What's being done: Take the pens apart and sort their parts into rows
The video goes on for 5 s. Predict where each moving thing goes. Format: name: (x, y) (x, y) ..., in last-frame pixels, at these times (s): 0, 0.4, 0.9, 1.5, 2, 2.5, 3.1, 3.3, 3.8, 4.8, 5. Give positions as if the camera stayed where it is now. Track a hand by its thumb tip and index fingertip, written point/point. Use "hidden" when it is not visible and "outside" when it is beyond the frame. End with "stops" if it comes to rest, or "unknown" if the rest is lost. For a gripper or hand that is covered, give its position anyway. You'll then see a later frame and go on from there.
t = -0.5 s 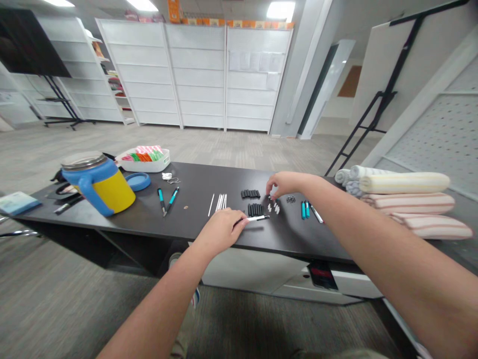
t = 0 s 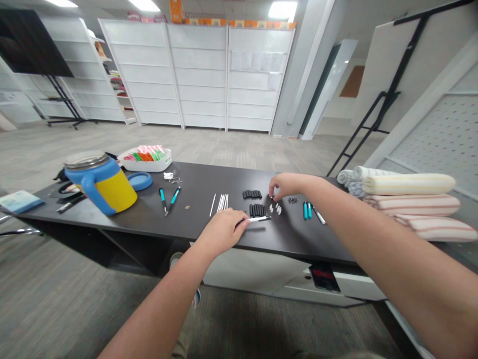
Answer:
right hand: (276, 201)/(271, 198) (275, 189)/(275, 190) (270, 193)/(270, 193) (268, 191)/(273, 195) (268, 193)/(273, 196) (276, 200)/(272, 197) (276, 199)/(272, 196) (276, 192)/(274, 190) (273, 190)/(272, 190) (272, 193)/(271, 193) (274, 197)/(272, 194)

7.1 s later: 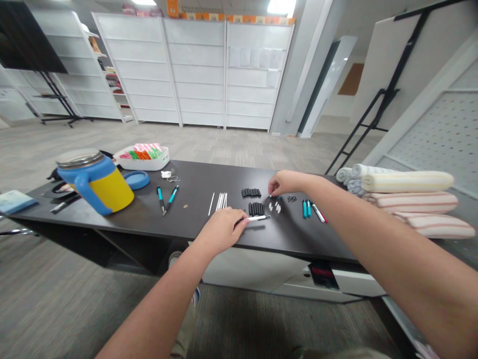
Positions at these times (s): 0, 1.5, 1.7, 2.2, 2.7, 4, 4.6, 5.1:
white pen barrel: (255, 218) (269, 223) (270, 224) (274, 230) (273, 230) (273, 232) (288, 225) (280, 229)
black rubber grip sleeve: hidden (255, 219) (256, 220) (261, 228) (262, 228) (263, 230) (277, 218) (269, 221)
left hand: (249, 221)/(249, 223) (252, 224)/(249, 217) (253, 225)/(251, 222) (256, 229)/(253, 232) (256, 227)/(249, 237) (256, 225)/(248, 237) (251, 221)/(254, 218) (260, 231)/(256, 230)
right hand: (275, 195)/(272, 195) (284, 224)/(289, 239) (285, 223)/(289, 237) (282, 227)/(280, 238) (279, 231)/(280, 237) (276, 233)/(274, 240) (279, 230)/(282, 232) (268, 233)/(269, 239)

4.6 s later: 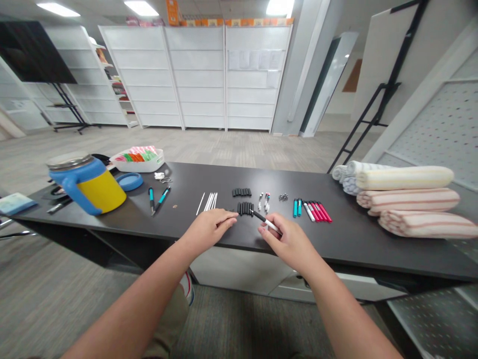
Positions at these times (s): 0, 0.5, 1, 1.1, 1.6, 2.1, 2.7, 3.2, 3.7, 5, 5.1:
white pen barrel: (270, 224) (262, 228) (262, 226) (262, 226) (262, 225) (287, 209) (292, 226) (286, 219) (285, 214) (257, 231) (257, 232)
black rubber grip sleeve: (260, 217) (251, 220) (251, 218) (251, 218) (252, 218) (277, 203) (282, 219) (278, 212) (278, 207) hidden hidden
left hand: (234, 221)/(239, 217) (244, 231)/(240, 230) (251, 232)/(245, 234) (251, 232)/(246, 233) (253, 233)/(247, 233) (258, 236)/(249, 233) (257, 235)/(248, 233) (257, 233)/(248, 233) (256, 232)/(249, 233) (254, 229)/(244, 241) (254, 230)/(241, 241)
right hand: (261, 230)/(266, 231) (250, 233)/(252, 239) (250, 235)/(252, 235) (251, 233)/(253, 236) (253, 229)/(256, 234) (283, 211)/(288, 214) (285, 224)/(281, 226) (283, 218)/(280, 214) (282, 213)/(280, 210) (257, 234)/(262, 240) (257, 235)/(263, 241)

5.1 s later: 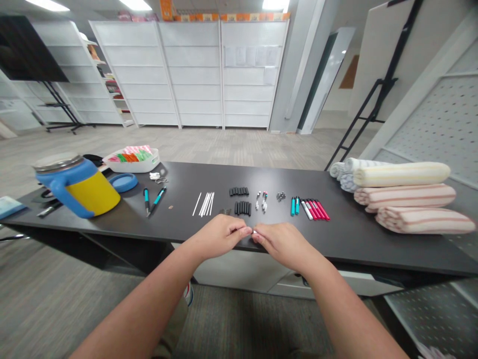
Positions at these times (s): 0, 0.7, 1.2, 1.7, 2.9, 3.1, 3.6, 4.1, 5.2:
white pen barrel: (254, 232) (255, 231) (255, 231) (255, 231) (256, 230) (266, 219) (243, 224) (224, 226) (218, 227)
black rubber grip sleeve: hidden (246, 228) (247, 228) (247, 228) (248, 227) (259, 214) (259, 222) (233, 225) (224, 225)
left hand: (251, 230)/(238, 242) (250, 232)/(252, 232) (250, 233)/(251, 232) (250, 233)/(250, 231) (249, 233)/(249, 228) (250, 231)/(248, 222) (248, 232)/(247, 234) (223, 231)/(222, 233) (222, 230)/(212, 232)
right hand: (254, 235)/(260, 241) (255, 234)/(260, 240) (255, 234)/(261, 240) (255, 234)/(261, 241) (255, 233)/(259, 240) (263, 224)/(260, 225) (245, 228)/(248, 224) (225, 229)/(229, 232) (223, 228)/(225, 227)

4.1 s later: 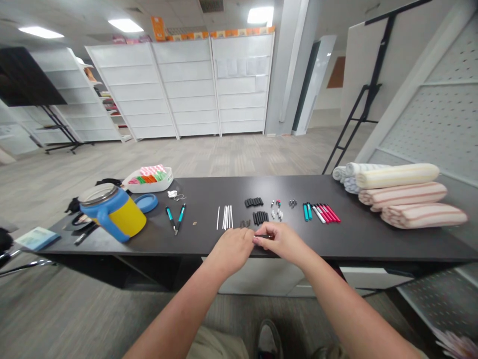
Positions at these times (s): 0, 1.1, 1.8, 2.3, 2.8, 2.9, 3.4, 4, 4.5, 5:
white pen barrel: (252, 237) (246, 239) (225, 225) (217, 224) (217, 225) (217, 225) (216, 223) (216, 224) (215, 223) (231, 235)
black rubber grip sleeve: (261, 236) (253, 237) (265, 220) (263, 219) (263, 219) (262, 219) (259, 218) (245, 202) stops
black pen front section: hidden hidden (232, 221) (223, 217) (224, 217) (224, 217) (221, 216) (221, 216) (220, 215) (237, 234)
left hand: (252, 242)/(250, 244) (250, 241)/(240, 244) (232, 225)/(220, 236) (224, 221)/(216, 235) (224, 221)/(215, 235) (224, 221)/(215, 235) (223, 220)/(214, 235) (222, 218)/(213, 235) (222, 219)/(215, 234) (239, 238)/(229, 241)
right hand: (255, 241)/(257, 242) (253, 239)/(253, 238) (263, 224)/(264, 222) (264, 223)/(267, 217) (262, 227)/(261, 218) (260, 229)/(260, 218) (256, 230)/(256, 218) (246, 210)/(242, 204) (247, 209)/(242, 204) (242, 232)/(241, 233)

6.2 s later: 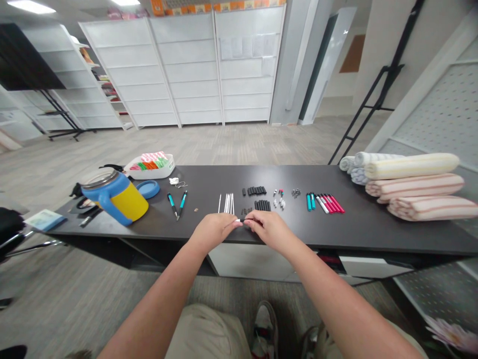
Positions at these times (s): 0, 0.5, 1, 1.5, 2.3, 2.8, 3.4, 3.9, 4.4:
black pen front section: (243, 220) (242, 218) (243, 219) (242, 219) (243, 218) (248, 215) (263, 209) (242, 217) (245, 215)
right hand: (246, 222)/(245, 226) (246, 219)/(246, 222) (246, 220)/(246, 225) (246, 220)/(246, 223) (247, 221)/(245, 219) (251, 218)/(247, 216) (266, 212)/(263, 210) (247, 221)/(244, 220) (253, 218)/(249, 218)

